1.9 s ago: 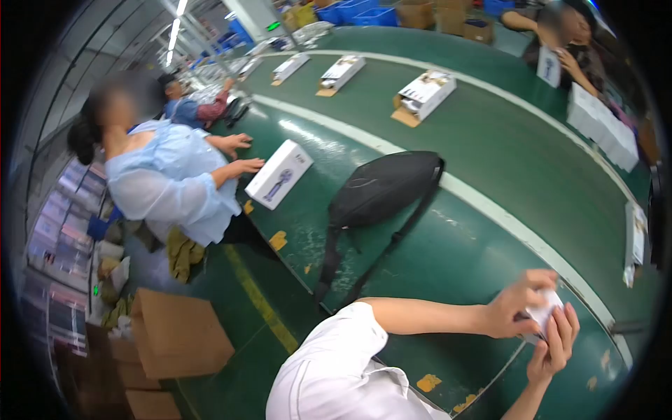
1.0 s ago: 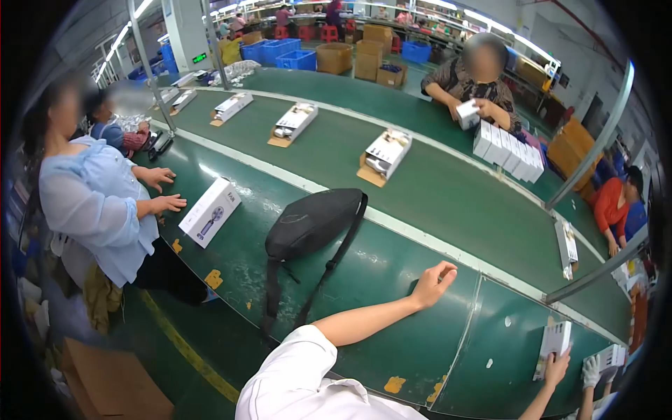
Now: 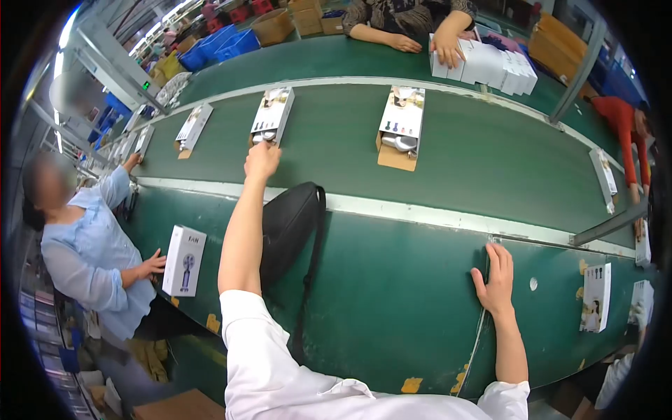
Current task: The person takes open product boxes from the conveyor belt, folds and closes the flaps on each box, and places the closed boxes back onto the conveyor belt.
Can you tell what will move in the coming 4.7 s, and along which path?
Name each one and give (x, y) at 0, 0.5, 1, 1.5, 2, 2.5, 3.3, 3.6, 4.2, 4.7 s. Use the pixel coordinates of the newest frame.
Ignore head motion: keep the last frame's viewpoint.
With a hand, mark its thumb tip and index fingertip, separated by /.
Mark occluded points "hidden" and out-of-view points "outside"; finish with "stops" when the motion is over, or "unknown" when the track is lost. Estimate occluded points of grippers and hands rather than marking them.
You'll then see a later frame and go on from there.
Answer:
white fan product box: (272, 115) (296, 110) (354, 149) (489, 366) (512, 365) (492, 350) (522, 304) (585, 298) (598, 284) (605, 279)
left hand: (280, 151)/(269, 148) (302, 135)/(297, 134) (337, 147)/(348, 137) (462, 336)/(480, 319) (494, 337)/(500, 316) (486, 363)/(486, 356) (474, 288)/(464, 249) (463, 296)/(463, 273) (465, 310)/(469, 292) (463, 321)/(465, 297)
right hand: (477, 271)/(489, 247) (475, 272)/(486, 249) (485, 273)/(499, 250) (534, 295)/(512, 278) (512, 324)/(519, 297) (496, 364)/(500, 336) (509, 325)/(545, 294) (574, 311)/(601, 293) (591, 297)/(614, 276) (603, 281)/(619, 269)

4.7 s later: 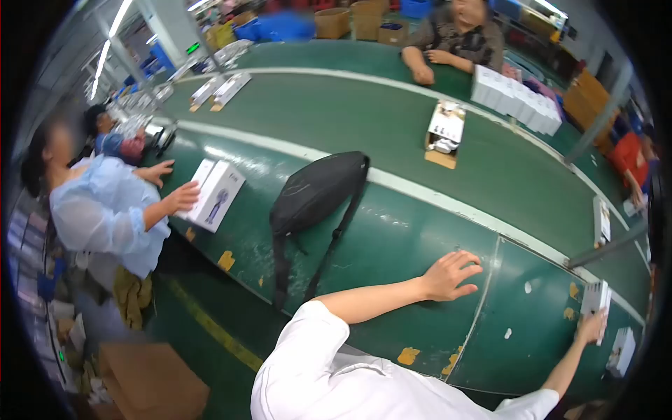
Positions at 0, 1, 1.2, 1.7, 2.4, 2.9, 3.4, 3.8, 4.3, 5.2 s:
white fan product box: (231, 89) (231, 89) (231, 89) (231, 89) (231, 89) (306, 94) (453, 197) (520, 303) (525, 289) (512, 290)
left hand: (474, 289)/(479, 269) (450, 232)/(445, 243) (451, 233)/(446, 242) (461, 224)/(455, 227) (298, 112)/(284, 114) (301, 108)/(297, 110) (478, 194)/(485, 196) (503, 314)/(526, 316) (514, 288)/(520, 248) (518, 309)/(513, 297)
right hand: (591, 314)/(607, 305) (488, 266)/(496, 262) (492, 264)/(498, 260) (492, 264)/(497, 256) (488, 261)/(494, 249) (493, 263)/(501, 257) (523, 298)/(534, 280) (551, 311)/(533, 274) (539, 297)/(536, 284) (524, 313)/(533, 297)

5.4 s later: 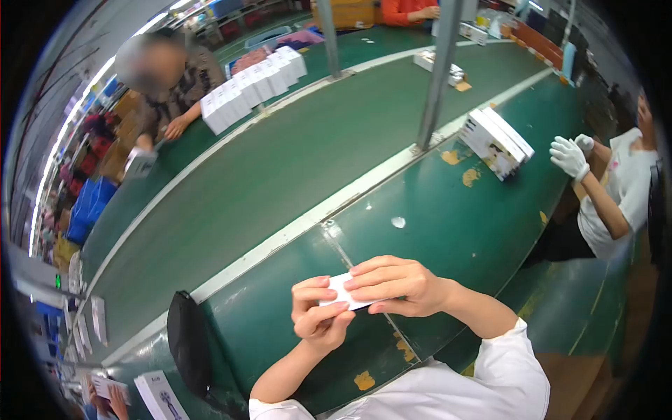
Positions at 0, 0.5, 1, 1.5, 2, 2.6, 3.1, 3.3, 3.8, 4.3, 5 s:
white fan product box: (346, 294) (354, 291) (434, 199) (487, 154) (491, 148) stops
left hand: (360, 315)/(347, 307) (351, 307)/(319, 267) (308, 284)/(281, 273) (337, 290)/(333, 284) (391, 339)/(393, 338) (412, 357)/(412, 350) (414, 364)/(417, 355) stops
right hand: (370, 313)/(356, 296) (370, 308)/(361, 282) (447, 216)/(451, 182) (493, 171)/(503, 136) (398, 195)/(404, 176) (285, 283)/(287, 283) stops

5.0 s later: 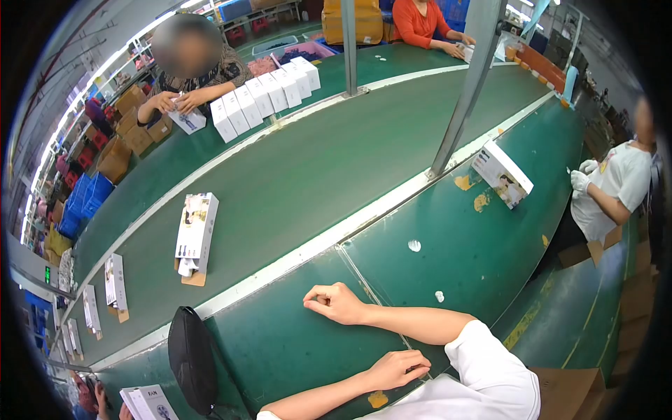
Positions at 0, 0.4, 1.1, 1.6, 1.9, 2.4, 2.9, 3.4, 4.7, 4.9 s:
white fan product box: (116, 283) (116, 283) (116, 283) (116, 283) (116, 283) (116, 283) (116, 283) (116, 283) (142, 402) (154, 390)
left hand: (426, 371)/(427, 365) (428, 371)/(427, 368) (417, 382)/(415, 380) (388, 403)/(387, 399) outside/(367, 414) outside outside (128, 372)/(123, 370) outside (124, 416)/(112, 396)
right hand: (307, 303)/(309, 302) (307, 305)/(309, 303) (297, 311)/(299, 311) (267, 332)/(269, 329) (245, 356)/(238, 347) (220, 374)/(212, 365) (196, 382)/(189, 374) (173, 384)/(167, 381) (132, 408)/(137, 388) (143, 411)/(139, 385)

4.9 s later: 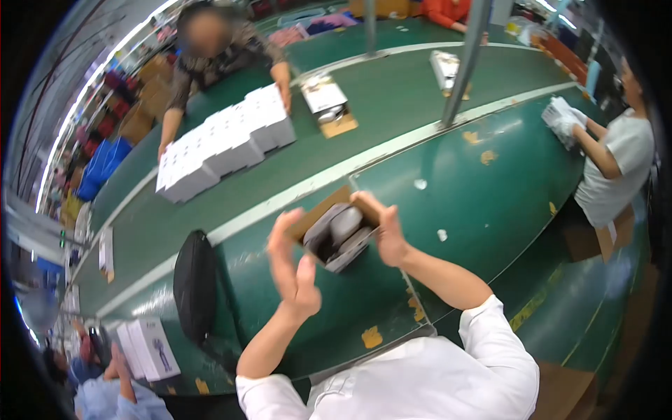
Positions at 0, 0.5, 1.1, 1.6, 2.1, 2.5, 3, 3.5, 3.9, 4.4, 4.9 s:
white fan product box: (336, 231) (325, 252) (304, 259) (298, 250) (261, 255) (388, 181) (432, 165) (398, 166) (386, 159) (357, 175) (357, 175)
left hand: (310, 257)/(288, 217) (277, 265)/(257, 248) (295, 283)/(283, 271) (302, 263)/(259, 249) (232, 266)/(200, 248) (262, 283)/(246, 273) (240, 311)/(238, 304) (218, 351)/(217, 346) (219, 331)/(217, 326) (214, 347)/(212, 341) (210, 352)/(214, 346)
right hand: (392, 207)/(348, 198) (310, 251)/(297, 228) (299, 272)/(296, 257) (308, 256)/(312, 197) (270, 278)/(272, 238) (393, 190)/(422, 168) (430, 167)/(454, 146) (398, 172)/(420, 145) (386, 166)/(403, 141) (212, 230)/(215, 223) (165, 298)/(165, 296)

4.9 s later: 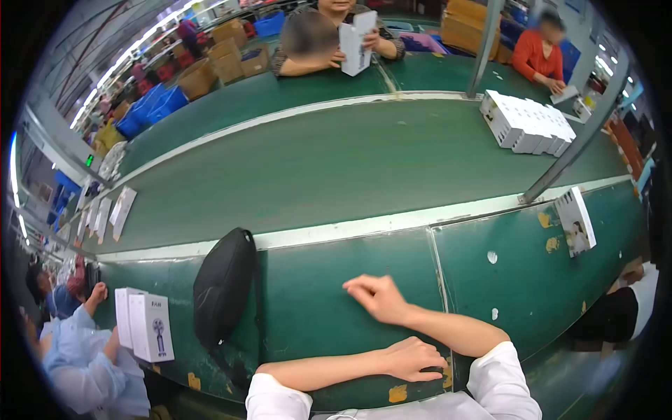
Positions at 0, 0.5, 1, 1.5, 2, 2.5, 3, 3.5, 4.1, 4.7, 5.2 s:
white fan product box: (102, 217) (102, 217) (102, 217) (102, 217) (102, 217) (102, 217) (102, 217) (102, 217) (102, 217) (102, 217) (185, 171)
left hand: (439, 376)/(443, 367) (442, 366)/(445, 360) (443, 371)/(445, 365) (438, 377)/(448, 374) (433, 373)/(453, 369) (430, 371)/(447, 367) (436, 365)/(434, 361) (433, 368)/(430, 364) (438, 372)/(449, 366) (192, 209)/(185, 198) (193, 201)/(180, 200)
right hand: (351, 291)/(347, 285) (352, 293)/(347, 290) (351, 298)/(347, 295) (350, 299)/(346, 294) (352, 297)/(350, 294) (352, 297)/(348, 294) (346, 297)/(344, 291) (342, 300)/(341, 297) (344, 301)/(344, 297) (331, 299)/(332, 298) (305, 295)/(306, 290)

